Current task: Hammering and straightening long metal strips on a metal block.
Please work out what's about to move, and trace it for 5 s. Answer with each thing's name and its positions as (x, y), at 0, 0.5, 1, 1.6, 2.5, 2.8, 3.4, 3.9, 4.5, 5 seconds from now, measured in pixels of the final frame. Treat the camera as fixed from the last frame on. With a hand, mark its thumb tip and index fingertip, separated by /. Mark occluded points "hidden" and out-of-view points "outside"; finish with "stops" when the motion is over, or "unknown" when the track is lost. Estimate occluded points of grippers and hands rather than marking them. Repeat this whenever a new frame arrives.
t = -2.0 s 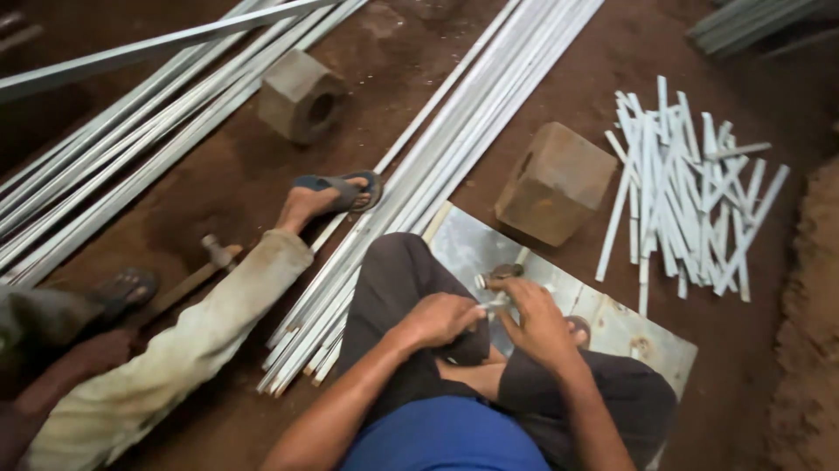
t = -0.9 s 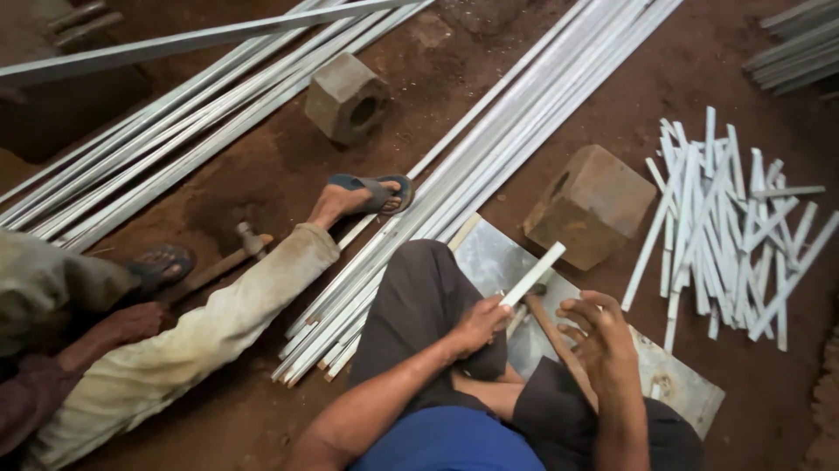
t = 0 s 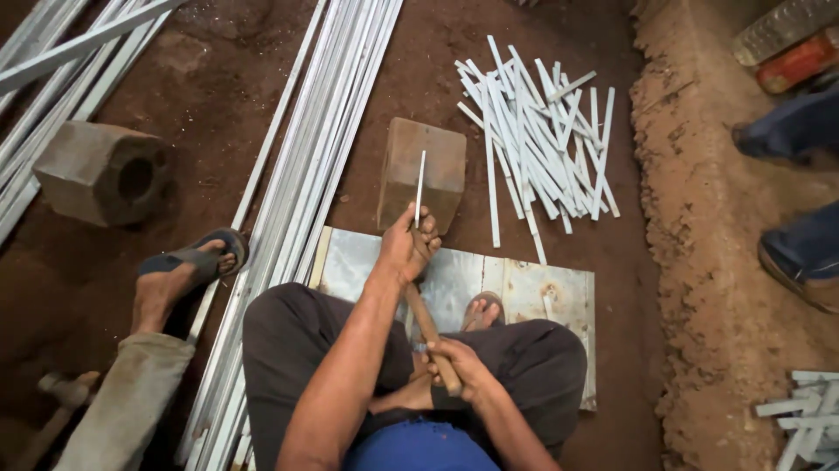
short flat metal strip: (419, 191) (420, 167) (424, 167) (421, 185) (418, 202) (416, 203) (413, 206) (412, 207) (400, 201) (409, 189)
wooden-handled ball-peen hammer: (429, 330) (496, 262) (489, 178) (503, 187) (533, 207) (598, 211) (577, 228) (505, 247) (581, 251) (560, 243)
left hand: (413, 203)/(423, 213) (418, 186)/(416, 193) (422, 184)/(411, 196) (422, 194)/(411, 207) (418, 214)/(406, 229) (417, 216)/(403, 225) (413, 219)/(400, 229) (411, 220)/(397, 228) (386, 222)/(382, 222) (404, 207)/(417, 216)
right hand: (431, 343)/(421, 341) (495, 338)/(497, 305) (475, 258)/(476, 259) (486, 251)/(482, 266) (499, 240)/(492, 246) (506, 230)/(494, 248) (504, 243)/(495, 260) (476, 253)/(480, 258) (497, 246)/(492, 255) (505, 273)/(497, 287)

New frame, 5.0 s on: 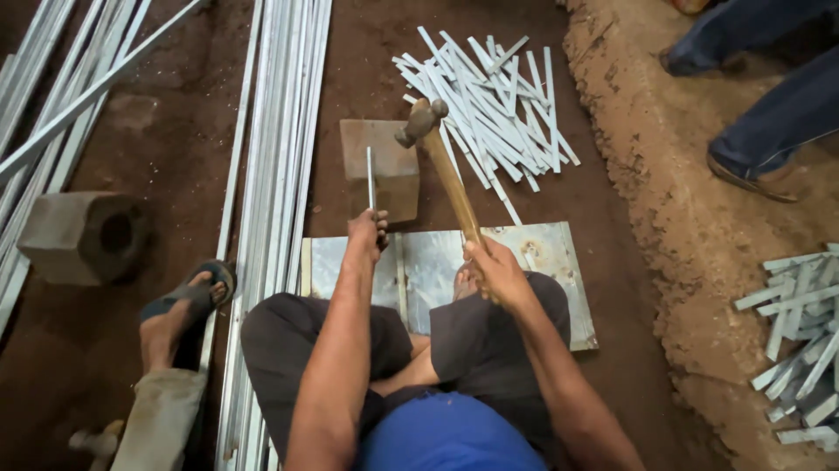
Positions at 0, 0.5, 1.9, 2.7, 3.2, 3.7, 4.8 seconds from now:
short flat metal strip: (372, 191) (385, 185) (373, 203) (370, 204) (370, 203) (367, 210) (361, 136)
wooden-handled ball-peen hammer: (452, 187) (487, 134) (441, 201) (430, 164) (431, 175) (437, 198) (423, 294)
left hand: (372, 209)/(387, 214) (386, 196)/(388, 207) (366, 211)/(387, 227) (371, 214)/(382, 235) (369, 215)/(379, 236) (367, 217)/(376, 238) (376, 163)/(372, 166)
right hand: (472, 244)/(469, 259) (491, 220)/(477, 228) (463, 257)/(459, 267) (459, 230)/(465, 232) (452, 238)/(458, 239) (448, 257)/(452, 262) (438, 319)/(441, 324)

